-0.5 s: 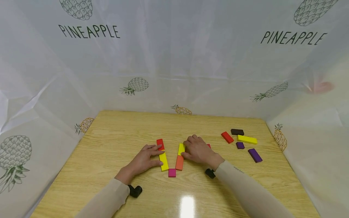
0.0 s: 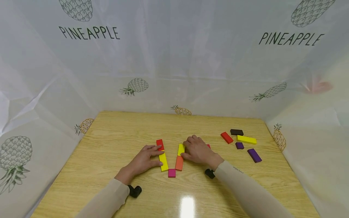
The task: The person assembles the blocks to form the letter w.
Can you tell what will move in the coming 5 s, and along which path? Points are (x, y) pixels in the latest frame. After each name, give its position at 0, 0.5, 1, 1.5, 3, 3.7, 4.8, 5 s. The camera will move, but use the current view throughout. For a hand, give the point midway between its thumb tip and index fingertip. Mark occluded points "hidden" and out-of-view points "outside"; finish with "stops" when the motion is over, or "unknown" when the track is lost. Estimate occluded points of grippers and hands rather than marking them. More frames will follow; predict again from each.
small pink square block: (208, 146) (208, 146) (208, 146) (208, 146) (208, 146) (207, 148) (191, 144) (189, 143)
left hand: (164, 160) (164, 160) (164, 160) (163, 157) (183, 162) stops
right hand: (184, 151) (183, 151) (183, 151) (183, 152) (206, 149) (210, 151) (194, 147) (191, 146)

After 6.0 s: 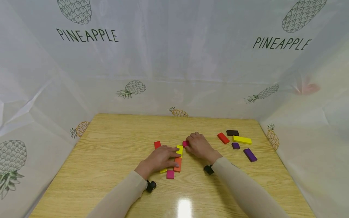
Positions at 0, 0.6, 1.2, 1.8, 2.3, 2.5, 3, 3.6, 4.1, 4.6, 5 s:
right hand: (188, 146) (187, 146) (187, 146) (187, 147) (189, 146) (191, 146) (198, 145) (208, 143) (226, 142) (225, 148) (223, 144)

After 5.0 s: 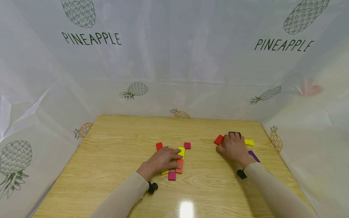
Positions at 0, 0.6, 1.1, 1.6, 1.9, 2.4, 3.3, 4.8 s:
red rectangular block: (219, 140) (217, 140) (209, 145) (197, 154) stops
right hand: (225, 146) (222, 143) (212, 147) (199, 156) stops

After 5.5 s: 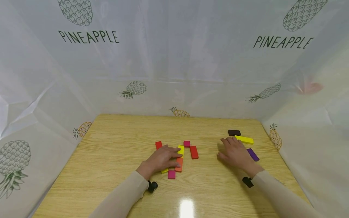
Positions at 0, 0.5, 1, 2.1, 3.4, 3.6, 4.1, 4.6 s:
long purple block: (253, 154) (252, 154) (251, 154) (246, 156) (211, 162) (204, 166) (198, 168) (197, 166)
right hand: (222, 148) (247, 154) (255, 160) (248, 158) (214, 165) (207, 169) (200, 171) (199, 169)

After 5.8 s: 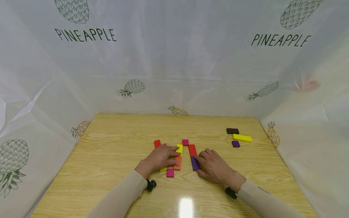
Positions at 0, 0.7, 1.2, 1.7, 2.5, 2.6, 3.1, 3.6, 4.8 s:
right hand: (197, 167) (198, 167) (199, 167) (203, 164) (212, 161) (213, 161) (218, 159) (230, 151) (241, 149)

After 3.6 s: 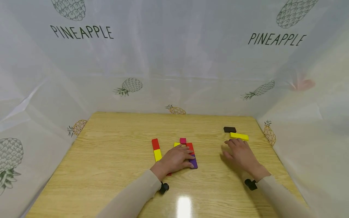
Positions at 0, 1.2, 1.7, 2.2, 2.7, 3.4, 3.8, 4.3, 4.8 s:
small purple square block: hidden (232, 144) (228, 146) (217, 151) (206, 161) (201, 171) stops
right hand: (227, 150) (238, 147) (233, 149) (221, 154) (209, 164) (202, 174) stops

